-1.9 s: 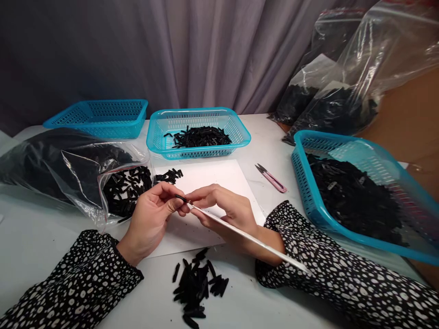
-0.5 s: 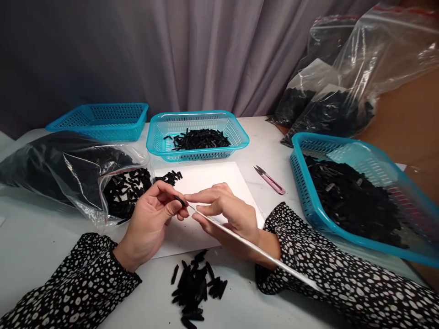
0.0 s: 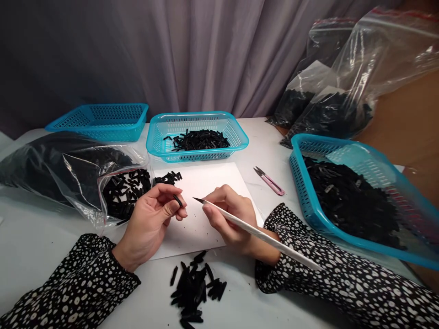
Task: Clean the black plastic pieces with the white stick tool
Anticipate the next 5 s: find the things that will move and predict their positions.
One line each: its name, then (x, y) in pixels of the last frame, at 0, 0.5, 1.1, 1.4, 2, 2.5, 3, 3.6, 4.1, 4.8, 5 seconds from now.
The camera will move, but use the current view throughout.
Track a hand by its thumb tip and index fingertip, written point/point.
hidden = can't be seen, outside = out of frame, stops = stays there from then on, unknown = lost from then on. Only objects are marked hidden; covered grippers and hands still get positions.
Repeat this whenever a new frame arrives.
white stick tool: (259, 234) (218, 241) (229, 212) (222, 220) (237, 226) (249, 207) (229, 224) (239, 223) (237, 220) (198, 153) (265, 206)
small black plastic piece: (178, 201) (177, 190) (199, 175) (193, 184) (193, 188) hidden hidden hidden hidden hidden hidden
left hand: (187, 198)/(179, 193) (184, 192)/(173, 193) (172, 181)/(188, 179) (173, 177)/(182, 184) (188, 190)/(185, 198) (187, 193)/(185, 185) (189, 196)/(182, 192) (189, 193)/(185, 193) (191, 194)/(179, 199) (183, 190)/(175, 190) (185, 191)/(178, 194)
right hand: (202, 205)/(203, 210) (185, 209)/(184, 195) (202, 174)/(198, 180) (197, 184)/(190, 183) (197, 186)/(193, 189) (203, 188)/(200, 193) (190, 191)/(191, 198) (191, 191)/(189, 201) (191, 188)/(191, 196) (193, 123)/(195, 122) (211, 168)/(189, 171)

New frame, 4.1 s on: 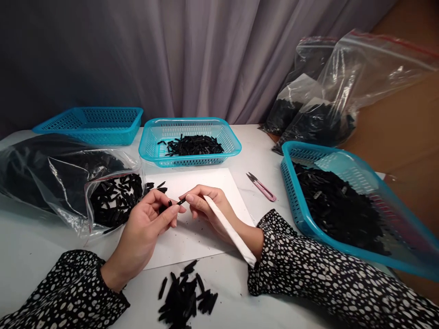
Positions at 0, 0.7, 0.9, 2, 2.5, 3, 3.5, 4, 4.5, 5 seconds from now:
white stick tool: (229, 228) (192, 159) (256, 215) (241, 244) (235, 260) (248, 242) (246, 249) (233, 263) (254, 206) (231, 217)
small black plastic piece: hidden (174, 197) (175, 199) (178, 204) (181, 207) (182, 202) (181, 204) (183, 205) (182, 200) (188, 196)
left hand: (183, 201)/(171, 206) (175, 196)/(168, 197) (177, 198)/(170, 201) (184, 208)/(174, 206) (187, 207)/(175, 209) (186, 204)/(176, 206) (186, 209)/(175, 209) (185, 205)/(174, 211) (185, 204)/(174, 206) (174, 193)/(173, 188)
right hand: (183, 195)/(183, 203) (187, 130)/(189, 128) (203, 175)/(182, 177) (186, 219)/(187, 219) (191, 214)/(188, 224) (197, 205)/(197, 216) (190, 218)/(192, 222) (195, 213)/(194, 227) (204, 178)/(195, 200) (189, 188)/(184, 190)

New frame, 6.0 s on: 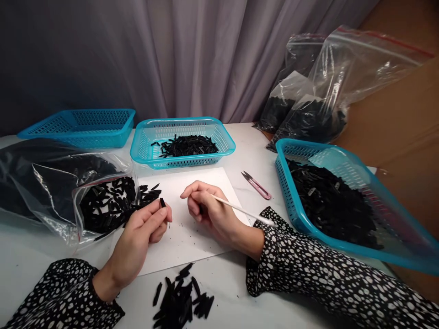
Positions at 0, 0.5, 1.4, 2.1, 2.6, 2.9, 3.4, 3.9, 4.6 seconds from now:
white stick tool: (240, 209) (221, 220) (227, 208) (225, 214) (225, 212) (226, 208) (234, 199) (223, 221) (228, 207)
left hand: (170, 203)/(170, 221) (178, 208)/(168, 226) (169, 205)/(174, 200) (172, 206)/(164, 204) (172, 206)/(169, 196) (171, 201)/(167, 203) (176, 204)/(178, 212) (177, 214)/(176, 225) (172, 210)/(158, 202)
right hand: (187, 191)/(182, 196) (174, 197)/(180, 205) (183, 192)/(182, 195) (180, 193)/(181, 204) (180, 193)/(184, 202) (181, 194)/(177, 193) (188, 194)/(190, 199) (177, 204)/(181, 209) (184, 193)/(191, 208)

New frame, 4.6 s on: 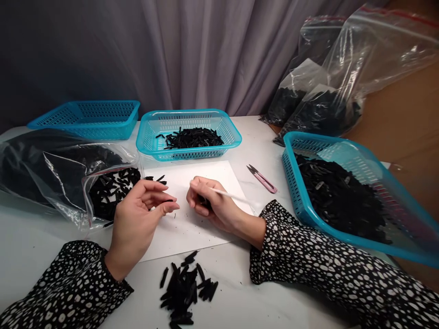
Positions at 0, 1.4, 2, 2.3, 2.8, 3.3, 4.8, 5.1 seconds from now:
white stick tool: (233, 196) (226, 261) (221, 198) (220, 199) (223, 200) (226, 200) (235, 178) (236, 177)
handful of black plastic pieces: (202, 201) hidden hidden hidden hidden hidden (201, 191) (203, 190)
left hand: (177, 199)/(164, 191) (158, 191)/(162, 199) (174, 187)/(170, 187) (176, 185)/(182, 193) (181, 192)/(175, 200) (177, 190)/(175, 180) (175, 188)/(165, 189) (175, 187)/(166, 187)
right hand: (189, 182)/(195, 197) (211, 240)/(215, 243) (183, 176)/(188, 184) (183, 179)/(191, 189) (180, 184)/(186, 189) (185, 182)/(183, 184) (198, 155)/(189, 182) (202, 153)/(190, 181)

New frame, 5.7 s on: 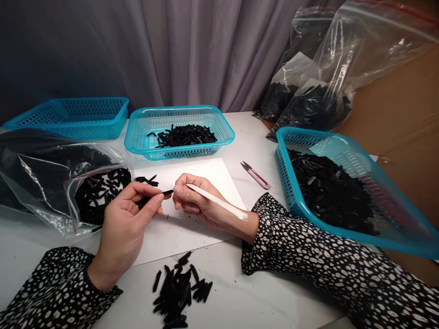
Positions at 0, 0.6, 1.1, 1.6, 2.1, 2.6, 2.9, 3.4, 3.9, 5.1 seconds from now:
white stick tool: (217, 201) (219, 208) (221, 206) (213, 214) (220, 204) (221, 204) (234, 187) (221, 207) (220, 205) (217, 203)
left hand: (165, 195)/(158, 195) (169, 199)/(163, 188) (166, 190)/(162, 195) (166, 192)/(163, 194) (157, 190)/(158, 187) (161, 189)/(159, 189) (164, 193)/(158, 196) (161, 190)/(165, 194) (166, 192)/(156, 188) (168, 194)/(166, 199)
right hand: (171, 184)/(180, 193) (174, 182)/(175, 190) (174, 183)/(173, 186) (166, 193)/(172, 198) (172, 187)/(172, 187) (172, 190)/(172, 187) (182, 179)/(186, 192) (169, 189)/(178, 198) (172, 186)/(173, 188) (169, 188)/(179, 196)

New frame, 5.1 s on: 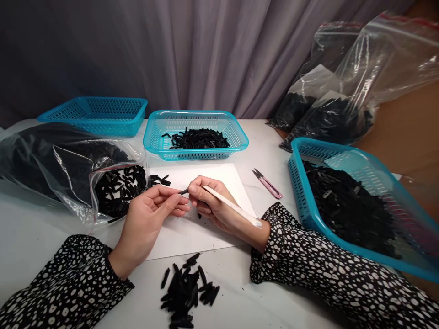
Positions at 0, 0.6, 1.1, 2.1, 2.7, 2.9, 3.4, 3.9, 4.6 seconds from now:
white stick tool: (231, 205) (241, 190) (245, 191) (233, 210) (230, 212) (243, 194) (222, 217) (226, 218) (233, 205)
small black plastic piece: (200, 216) (198, 213) (186, 193) (186, 192) (185, 192) hidden hidden hidden hidden
left hand: (184, 192)/(181, 196) (195, 210)/(200, 213) (188, 195)/(182, 201) (165, 192)/(173, 197) (159, 191)/(170, 197) (169, 184)/(172, 187) (189, 187)/(181, 180) (188, 185)/(182, 184) (185, 189)/(182, 182)
right hand: (186, 186)/(193, 195) (201, 178)/(197, 179) (203, 172)/(203, 182) (188, 187)/(188, 191) (188, 185)/(188, 191) (197, 178)/(200, 187) (185, 186)/(186, 194) (185, 190)/(187, 194) (191, 184)/(188, 185)

